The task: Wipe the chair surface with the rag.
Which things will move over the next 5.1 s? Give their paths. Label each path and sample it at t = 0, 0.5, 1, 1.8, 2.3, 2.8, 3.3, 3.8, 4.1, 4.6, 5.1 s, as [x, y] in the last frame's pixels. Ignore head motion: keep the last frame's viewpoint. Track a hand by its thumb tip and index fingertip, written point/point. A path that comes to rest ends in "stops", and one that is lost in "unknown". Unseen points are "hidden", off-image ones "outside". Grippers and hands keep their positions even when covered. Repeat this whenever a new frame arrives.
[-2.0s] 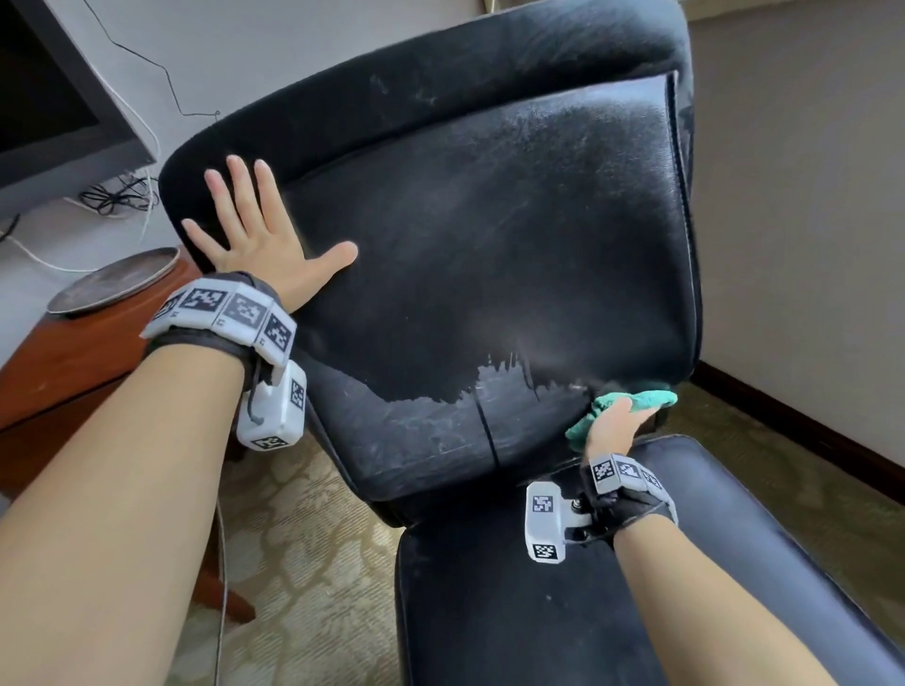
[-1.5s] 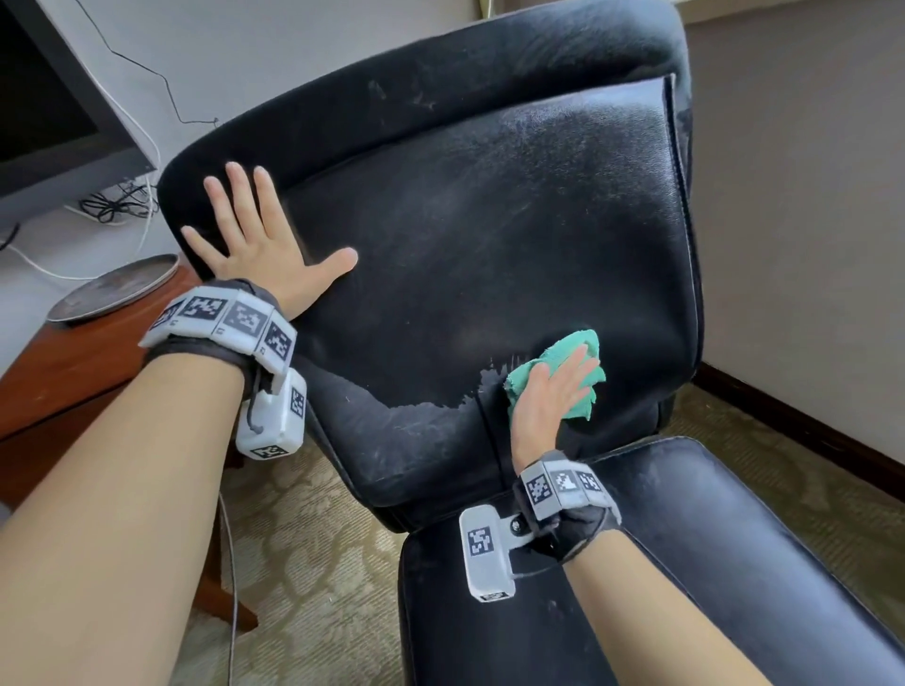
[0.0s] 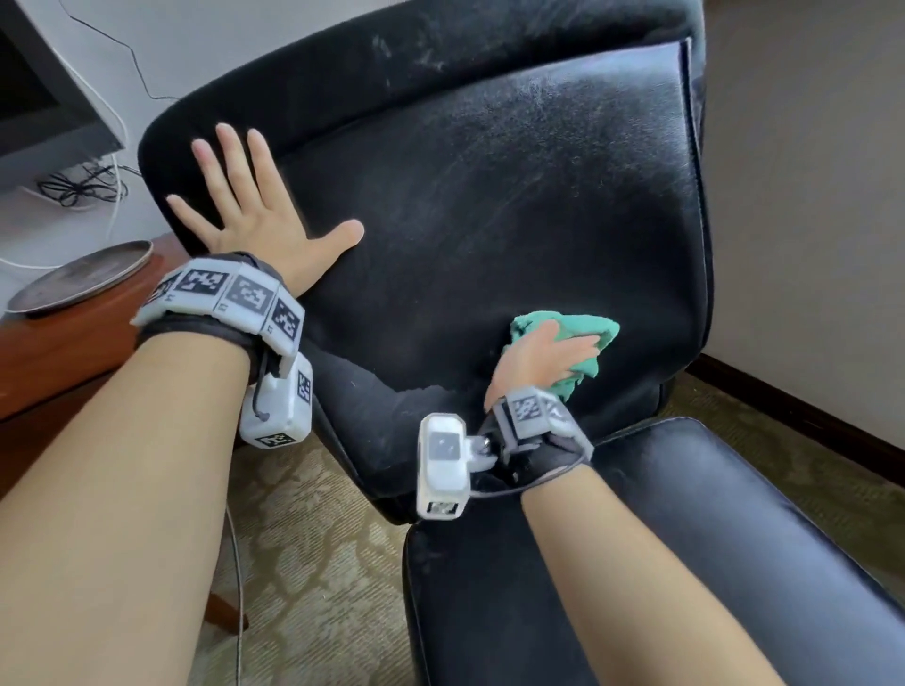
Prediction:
green cleaning rag: [566, 348] [529, 304] [471, 384] [460, 390] [436, 426] [400, 465] [33, 417] [291, 563] [265, 555] [377, 661] outside
black leather office chair: [498, 361] [503, 357] [517, 358] [514, 368] [474, 407] [407, 491] [381, 554] [370, 630] [364, 647] [386, 638] [381, 645]
left hand: [356, 221]/[246, 132] [356, 223]/[248, 133] [357, 216]/[250, 130] [255, 156]/[172, 97] [179, 199]/[41, 130] [18, 284]/outside outside outside outside outside outside
right hand: [549, 329]/[591, 341] [509, 298]/[554, 274] [443, 385]/[488, 366] [459, 369]/[501, 365] [442, 396]/[442, 394] [377, 443]/[394, 407] outside [237, 602]/[270, 487] [194, 571]/[257, 483] [364, 647]/[381, 580] outside/[265, 570]

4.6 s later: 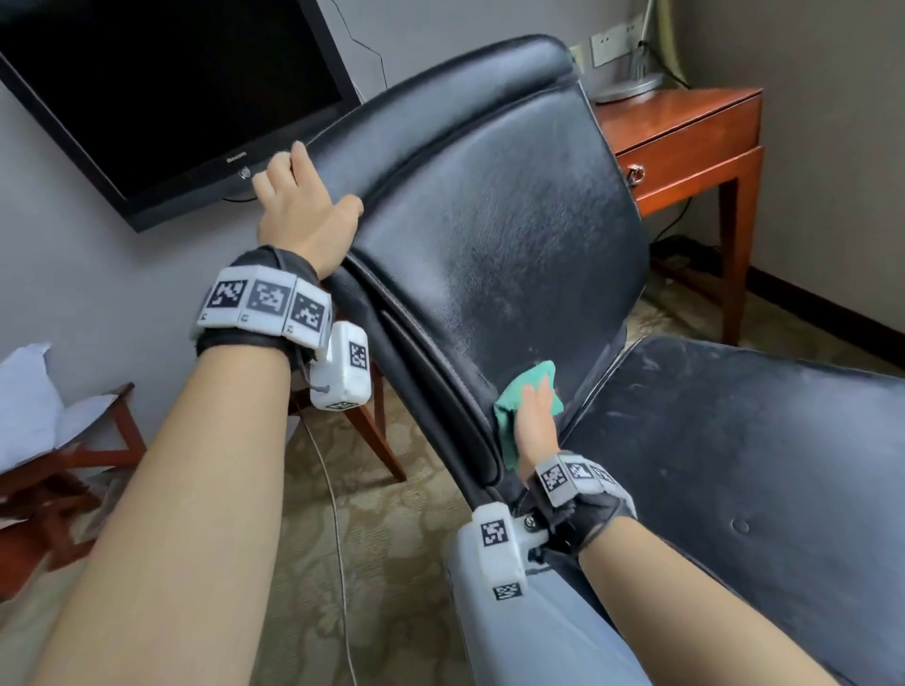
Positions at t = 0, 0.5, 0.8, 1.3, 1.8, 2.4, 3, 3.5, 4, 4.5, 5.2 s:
green cleaning rag: [525, 405] [469, 355] [492, 379] [517, 420] [510, 413] [513, 352] [487, 323] [468, 293] [535, 387] [516, 388] [537, 405]
left hand: [346, 197]/[292, 143] [345, 198]/[293, 145] [342, 193]/[294, 143] [346, 193]/[295, 143] [345, 194]/[296, 141] [346, 195]/[295, 141] [344, 195]/[296, 140] [344, 197]/[296, 142] [354, 197]/[299, 143] [350, 195]/[297, 139] [423, 302]/[349, 315]
right hand: [520, 388]/[530, 369] [448, 340]/[486, 310] [470, 379]/[504, 339] [501, 392]/[506, 389] [496, 413]/[524, 378] [503, 344]/[505, 324] [469, 346]/[479, 301] [424, 312]/[445, 259] [519, 393]/[541, 373] [501, 385]/[519, 366] [526, 392]/[551, 377]

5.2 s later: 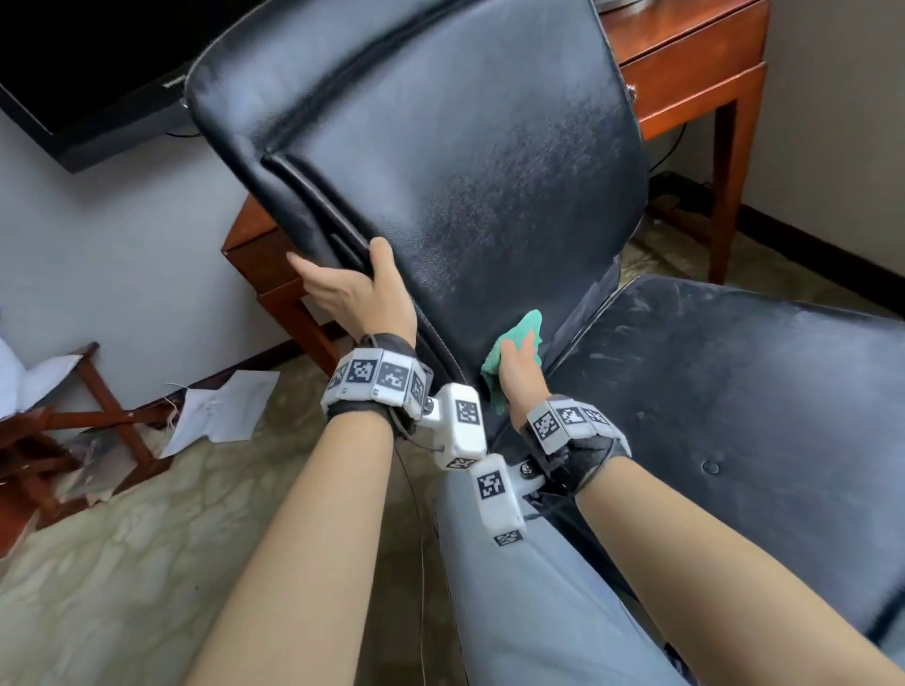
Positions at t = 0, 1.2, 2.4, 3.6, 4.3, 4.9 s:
green cleaning rag: [512, 354] [539, 330] [533, 359] [516, 370] [597, 307] [503, 378]
black leather office chair: [526, 276] [526, 288] [541, 293] [545, 293] [554, 286] [547, 288]
left hand: [378, 240]/[296, 258] [444, 272]/[350, 256] [440, 277]/[364, 258] [477, 312]/[406, 300] [489, 304]/[409, 288] [489, 303]/[411, 288]
right hand: [500, 340]/[528, 324] [523, 327]/[553, 311] [535, 353]/[543, 340] [496, 366]/[523, 366] [589, 309]/[598, 304] [481, 385]/[516, 375]

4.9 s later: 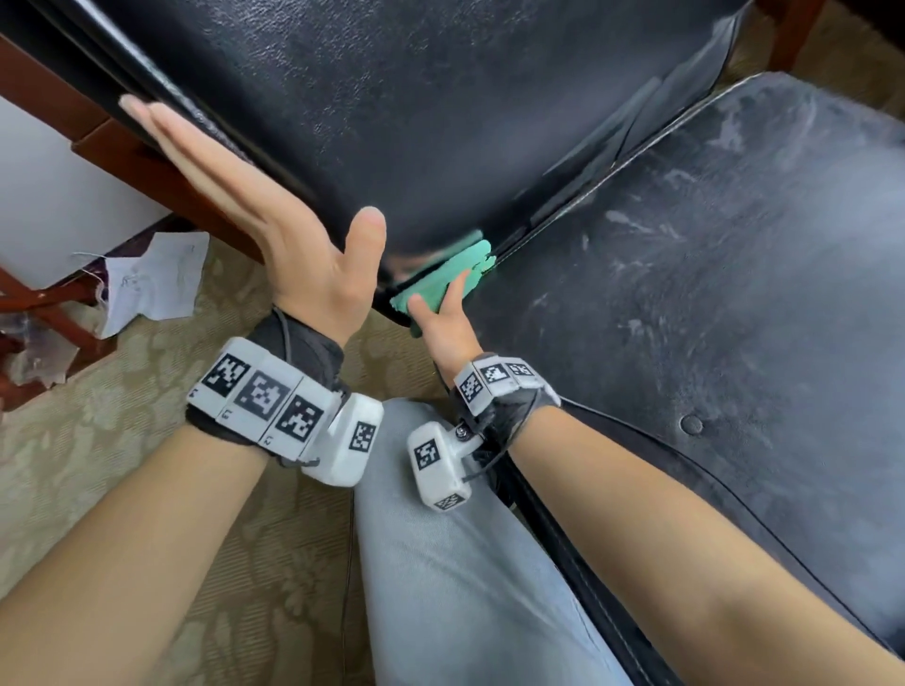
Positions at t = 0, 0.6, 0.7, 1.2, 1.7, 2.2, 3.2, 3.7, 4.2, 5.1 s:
green cleaning rag: [444, 279] [422, 293] [452, 271] [543, 207] [557, 184] [550, 191] [518, 198] [547, 169] [466, 291] [664, 284]
black leather office chair: [495, 141] [470, 151] [470, 148] [489, 146] [490, 133] [505, 132] [510, 124] [506, 126] [502, 128] [516, 121]
left hand: [368, 186]/[211, 154] [369, 196]/[207, 150] [370, 194]/[211, 151] [367, 187]/[222, 156] [365, 167]/[217, 154] [366, 177]/[214, 159] [373, 191]/[210, 138] unknown
right hand: [409, 295]/[466, 270] [406, 316]/[436, 273] [442, 302]/[461, 254] [512, 230]/[551, 197] [525, 204]/[574, 168] [525, 224]/[572, 175] [507, 231]/[550, 162] [530, 200]/[573, 156] [468, 333]/[460, 288] [656, 340]/[662, 265]

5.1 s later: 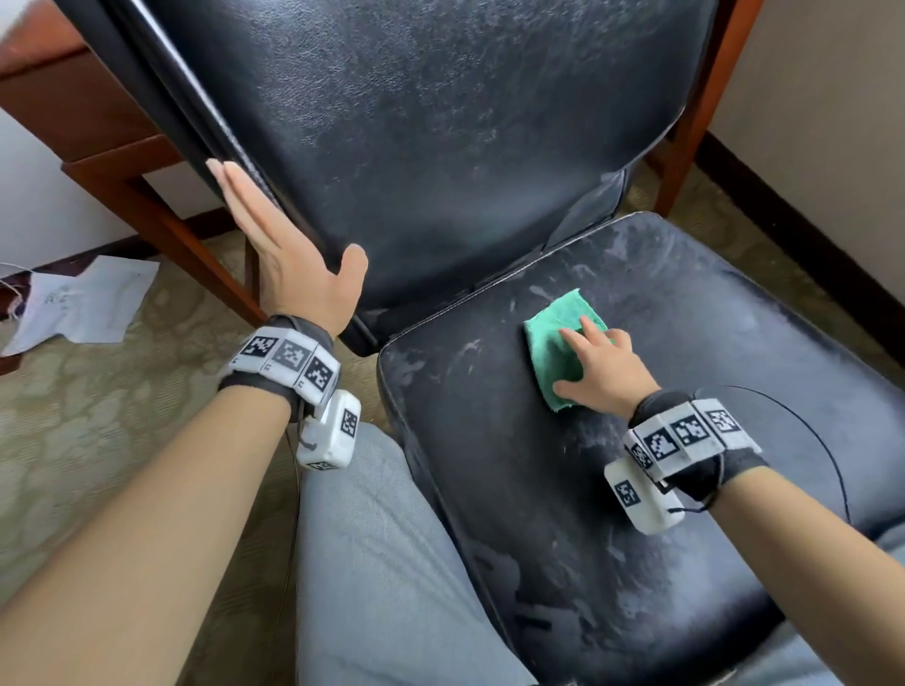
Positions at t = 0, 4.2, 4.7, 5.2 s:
green cleaning rag: [563, 344] hidden [561, 235] [572, 220]
black leather office chair: [460, 212] hidden [491, 191] [484, 191]

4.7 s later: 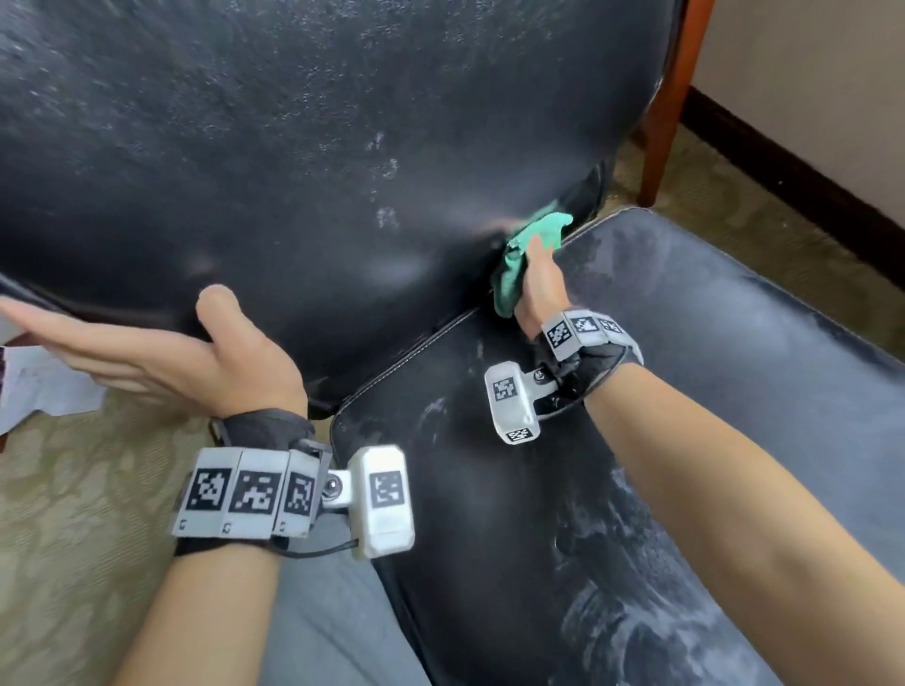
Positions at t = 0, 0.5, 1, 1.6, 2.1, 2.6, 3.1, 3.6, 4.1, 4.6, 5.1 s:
green cleaning rag: [526, 255] [536, 234] [521, 78] [403, 284] [686, 203] outside outside outside outside outside hidden
black leather office chair: [413, 233] [401, 238] [386, 244] [348, 256] [375, 210] [508, 123] [640, 66] [762, 37] outside outside hidden
left hand: [205, 302]/[105, 330] [211, 297]/[86, 325] [309, 388]/[184, 370] [152, 314]/outside [187, 171]/[52, 247] [306, 50]/[179, 103] outside outside unknown
right hand: [532, 236]/[506, 255] [543, 214]/[540, 215] [459, 149]/[491, 67] [391, 281]/[357, 300] [726, 138]/[678, 134] outside outside outside outside unknown

